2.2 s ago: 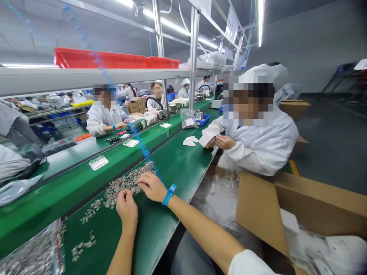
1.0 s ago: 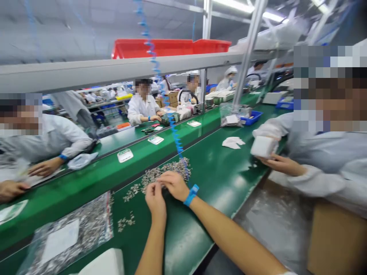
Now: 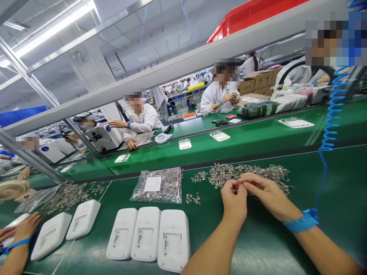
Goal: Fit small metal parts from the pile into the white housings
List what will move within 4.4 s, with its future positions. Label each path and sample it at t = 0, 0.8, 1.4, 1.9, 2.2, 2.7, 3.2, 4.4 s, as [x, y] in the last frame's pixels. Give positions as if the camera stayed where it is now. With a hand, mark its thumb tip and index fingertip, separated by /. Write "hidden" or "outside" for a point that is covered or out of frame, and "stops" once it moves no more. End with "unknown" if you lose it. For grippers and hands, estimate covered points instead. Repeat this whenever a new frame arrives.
white plastic housing: outside outside outside outside outside outside outside [300, 251]
small metal parts: [239, 183] [236, 182] [237, 183] [237, 183] [238, 183] [237, 182] [319, 187] [301, 233]
left hand: [247, 182]/[245, 185] [238, 180]/[239, 181] [237, 182]/[240, 182] [237, 182]/[240, 183] [238, 182]/[241, 183] [239, 180]/[240, 182] [248, 181]/[247, 182] [287, 222]/[280, 222]
right hand: [243, 184]/[238, 182] [241, 183]/[238, 181] [242, 184]/[238, 182] [242, 184]/[238, 182] [242, 183]/[239, 182] [243, 182]/[239, 182] [322, 191]/[313, 191] [307, 234]/[309, 239]

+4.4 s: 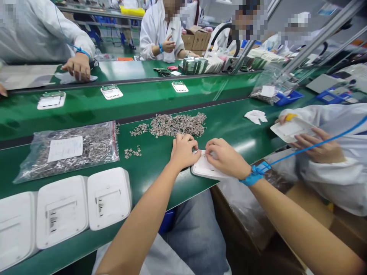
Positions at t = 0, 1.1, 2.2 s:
white plastic housing: [209, 166] [209, 167] [102, 225]
left hand: [199, 151]/[196, 153] [203, 156]/[198, 155] [72, 235]/[52, 225]
right hand: [208, 154]/[208, 157] [212, 163]/[207, 163] [138, 226]/[126, 220]

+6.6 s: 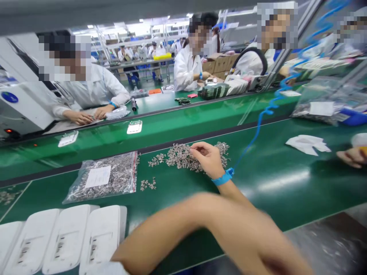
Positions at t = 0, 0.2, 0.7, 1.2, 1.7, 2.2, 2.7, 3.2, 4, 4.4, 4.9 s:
small metal parts: [192, 148] [197, 144] [195, 143] [196, 147] [193, 147] [194, 151] [198, 147] [195, 148] [202, 144] [200, 147] [196, 144]
left hand: [280, 246]/[270, 247] [200, 144]/[203, 134] [193, 144]/[192, 146] [195, 149]/[193, 151] [194, 146]/[192, 148] [194, 153]/[192, 154] [195, 146]/[197, 149] [200, 146]/[193, 153] [197, 144]/[195, 144] [203, 144]/[198, 150] [197, 143]/[195, 142]
right hand: [190, 150]/[191, 149] [197, 145]/[198, 145] [197, 145]/[198, 143] [195, 146]/[196, 151] [193, 148]/[196, 155] [195, 150]/[194, 148] [197, 145]/[200, 151] [199, 148]/[199, 152] [202, 143]/[206, 142] [204, 146]/[201, 146] [201, 146]/[196, 144]

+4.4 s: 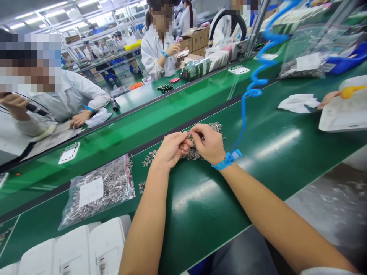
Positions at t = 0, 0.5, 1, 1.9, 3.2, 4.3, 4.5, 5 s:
left hand: [192, 131]/[189, 139] [186, 131]/[183, 130] [185, 132]/[186, 131] [188, 133]/[189, 132] [190, 133]/[191, 139] [176, 136]/[175, 142] [170, 139]/[172, 143] [260, 170]/[263, 180]
right hand: [193, 132]/[191, 133] [190, 133]/[186, 132] [191, 132]/[193, 137] [193, 131]/[197, 138] [193, 132]/[197, 143] [177, 157]/[180, 159] [172, 163]/[169, 155] [267, 178]/[249, 173]

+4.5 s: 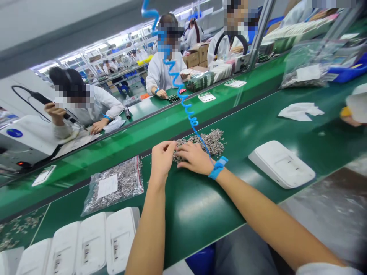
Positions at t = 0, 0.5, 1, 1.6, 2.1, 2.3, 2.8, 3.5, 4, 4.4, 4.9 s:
white plastic housing: [283, 163] [283, 163] [275, 169] [233, 200] [235, 200] [235, 199] [235, 199] [233, 201] [229, 204] [171, 226] [119, 240]
white plastic housing: hidden hidden hidden hidden [334, 196] [334, 196] [334, 196] [334, 196] [334, 196] [334, 196] [284, 164]
left hand: [177, 142]/[178, 146] [250, 168]/[254, 177] [319, 223]/[290, 189] [241, 224]/[230, 211] [237, 221]/[229, 212] [239, 223]/[230, 211] [239, 223]/[231, 211] [244, 228]/[231, 214] [245, 241]/[231, 225] [195, 272]/[179, 248] [130, 268]/[123, 255]
right hand: [178, 163]/[176, 157] [254, 174]/[242, 172] [305, 169]/[302, 171] [230, 192]/[231, 194] [227, 191]/[229, 190] [239, 202]/[231, 200] [241, 202]/[229, 202] [231, 192]/[226, 185] [225, 193]/[223, 186] [213, 186]/[212, 184] [260, 171]/[280, 163]

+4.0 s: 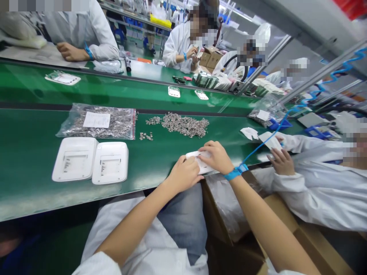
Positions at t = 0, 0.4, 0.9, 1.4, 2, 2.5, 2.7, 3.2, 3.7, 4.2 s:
white plastic housing: [199, 162] [154, 166] [101, 166] [80, 162] stops
white plastic housing: [271, 142] [271, 142] [241, 143] [212, 149] [187, 151] stops
small metal parts: hidden hidden hidden hidden [183, 117] [180, 126] [179, 125] [180, 123] [180, 126] [181, 126]
left hand: [202, 180]/[196, 172] [167, 190]/[160, 177] [116, 181]/[111, 172] [159, 138]/[161, 135] [175, 127]/[177, 129] [176, 126]/[177, 126] [178, 128]/[178, 126] [178, 125]/[179, 129] [181, 128]/[181, 128] [180, 127]/[179, 131]
right hand: [201, 154]/[200, 151] [195, 148]/[194, 147] [222, 150]/[234, 149] [199, 148]/[202, 147] [186, 119]/[183, 119] [182, 126]/[180, 125] [182, 125]/[178, 126] [184, 123]/[178, 123] [181, 125]/[181, 125] [183, 126]/[183, 125]

